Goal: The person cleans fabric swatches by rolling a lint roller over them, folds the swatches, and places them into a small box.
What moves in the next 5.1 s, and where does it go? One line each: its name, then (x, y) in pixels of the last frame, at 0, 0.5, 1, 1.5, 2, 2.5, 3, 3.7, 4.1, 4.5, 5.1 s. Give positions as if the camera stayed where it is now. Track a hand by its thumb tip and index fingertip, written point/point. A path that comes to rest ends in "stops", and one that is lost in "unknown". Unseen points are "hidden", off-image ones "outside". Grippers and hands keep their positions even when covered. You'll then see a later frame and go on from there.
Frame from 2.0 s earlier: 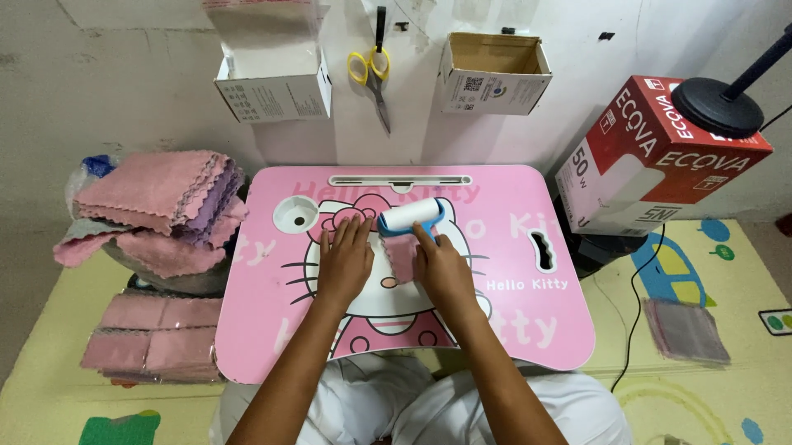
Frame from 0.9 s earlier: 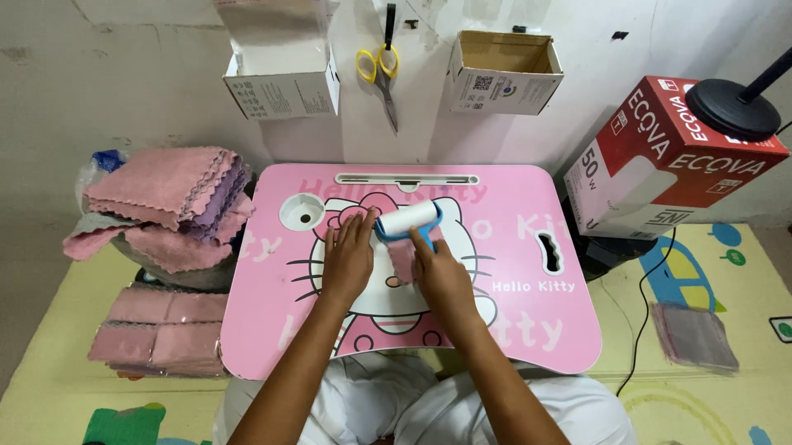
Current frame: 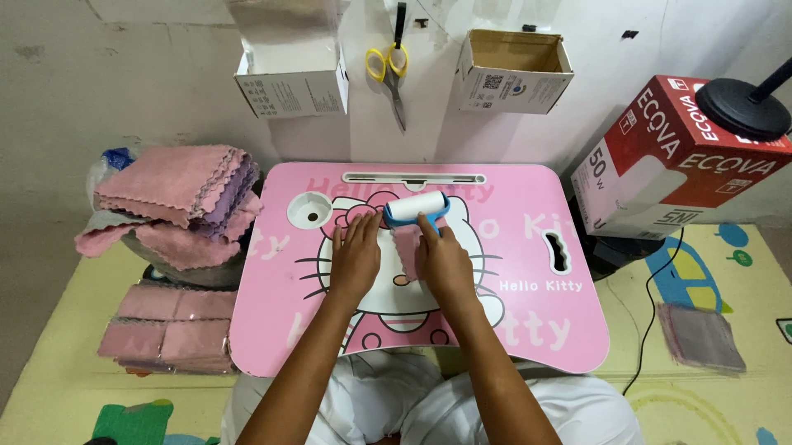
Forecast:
blue lint roller: (418, 214) (445, 246) (457, 288) (443, 203) (535, 40) (514, 65) (534, 74) stops
pink fabric swatch: (410, 248) (429, 272) (435, 266) (435, 266) (435, 266) (435, 266) (435, 266) (439, 274) (430, 246) (436, 247) (440, 253)
left hand: (373, 243)/(381, 214) (375, 245)/(386, 218) (381, 245)/(389, 223) (380, 245)/(387, 225) (379, 244)/(387, 225) (381, 247)/(386, 224) (384, 244)/(388, 233) (387, 244)/(390, 234) (398, 237)/(400, 216) (410, 229)/(413, 219) (417, 270)/(421, 265)
right hand: (424, 240)/(420, 217) (453, 287)/(449, 259) (467, 337)/(464, 301) (448, 244)/(446, 213) (546, 68)/(551, 30) (527, 71)/(513, 80) (608, 68)/(605, 87) (447, 241)/(448, 237) (442, 210)/(442, 195) (458, 224)/(451, 215) (468, 258)/(460, 252)

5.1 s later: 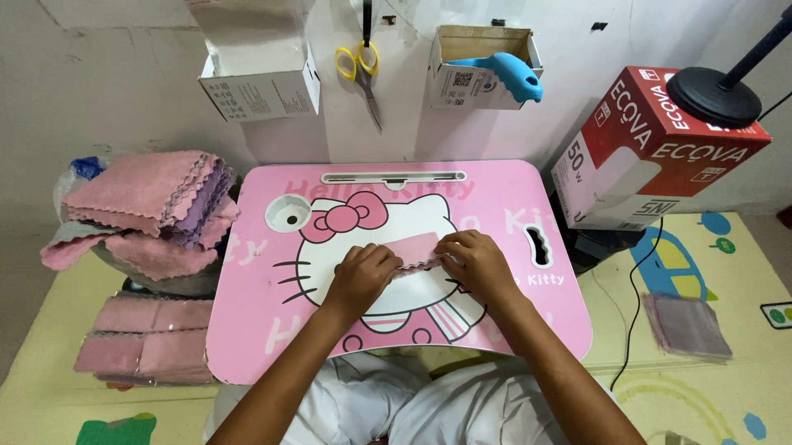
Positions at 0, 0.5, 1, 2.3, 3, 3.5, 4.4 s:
blue lint roller: (499, 69) (499, 69) (499, 69) (441, 223) (422, 269) (410, 246) (406, 247)
pink fabric swatch: (413, 252) (410, 253) (395, 261) stops
left hand: (394, 270)/(398, 264) (398, 283)/(396, 277) (355, 228)/(354, 216) (355, 231)/(354, 221) stops
right hand: (444, 256)/(437, 250) (444, 267)/(441, 260) (485, 58)/(514, 13) (463, 247)/(457, 225) (430, 309)/(428, 284) (414, 279)/(413, 255) (411, 282)/(410, 258)

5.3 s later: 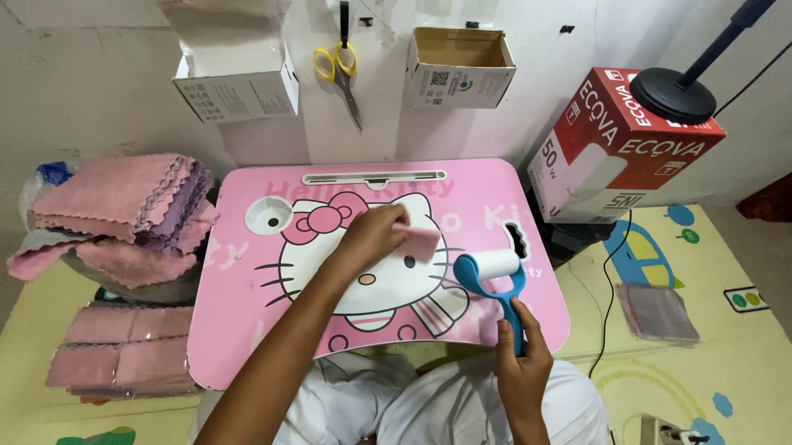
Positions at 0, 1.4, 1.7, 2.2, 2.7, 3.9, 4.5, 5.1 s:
blue lint roller: (494, 278) (394, 258) (373, 233) (409, 275) (376, 233) (377, 235) (414, 252) (477, 32)
pink fabric swatch: (417, 241) (384, 248) stops
left hand: (399, 233)/(403, 229) (324, 240)/(328, 222) stops
right hand: (503, 325)/(515, 302) (414, 291)/(407, 270) (392, 258)/(384, 240) (432, 309)/(423, 288) (390, 259)/(386, 239) (393, 261)/(386, 241) (434, 292)/(429, 267) (490, 73)/(497, 28)

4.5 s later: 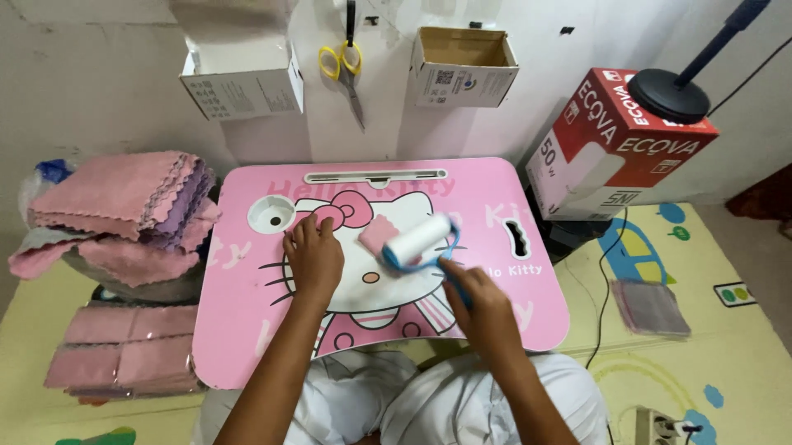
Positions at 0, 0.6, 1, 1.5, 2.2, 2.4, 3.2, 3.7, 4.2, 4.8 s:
blue lint roller: (423, 247) (490, 30) (465, 55) (485, 64) stops
small clear plastic bag: hidden hidden hidden hidden hidden hidden (154, 16) (226, 104) (345, 203) (382, 245)
left hand: (328, 238)/(329, 225) (330, 236)/(331, 223) (331, 236)/(331, 222) (334, 237)/(334, 222) (273, 146)/(267, 148) (210, 39)/(160, 15) outside/(156, 18) (233, 77)/(232, 90) (349, 212)/(349, 208) (363, 254)/(366, 240)
right hand: (444, 286)/(439, 261) (502, 71)/(510, 27) (482, 69)/(483, 46) (549, 60)/(535, 75) (425, 218)/(426, 212) (428, 216)/(426, 213) (434, 213)/(429, 213) (431, 216)/(428, 214) (441, 204)/(436, 203) (406, 262)/(416, 223)

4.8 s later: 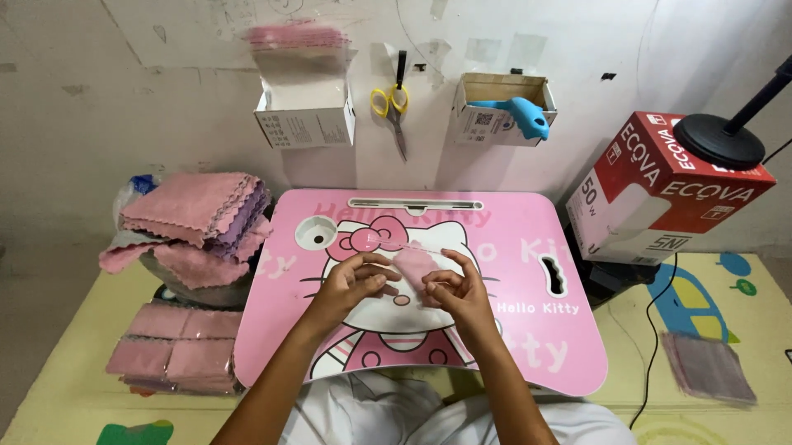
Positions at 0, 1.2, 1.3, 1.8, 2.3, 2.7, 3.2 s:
pink fabric swatch: (421, 272) (417, 279) (427, 271) (449, 261) (435, 261) stops
small clear plastic bag: (407, 271) (381, 271) (382, 272) (399, 275) (391, 274) (390, 279) (391, 281)
left hand: (388, 277)/(393, 265) (369, 276)/(373, 275) (367, 275)/(370, 275) (381, 278)/(387, 272) (390, 279)/(397, 269) (390, 285)/(393, 275) (392, 285)/(397, 274)
right hand: (429, 289)/(442, 253) (419, 284)/(425, 268) (427, 281)/(433, 257) (444, 267)/(450, 253) (428, 266)/(437, 251) (425, 264)/(432, 247) (426, 268)/(433, 253)

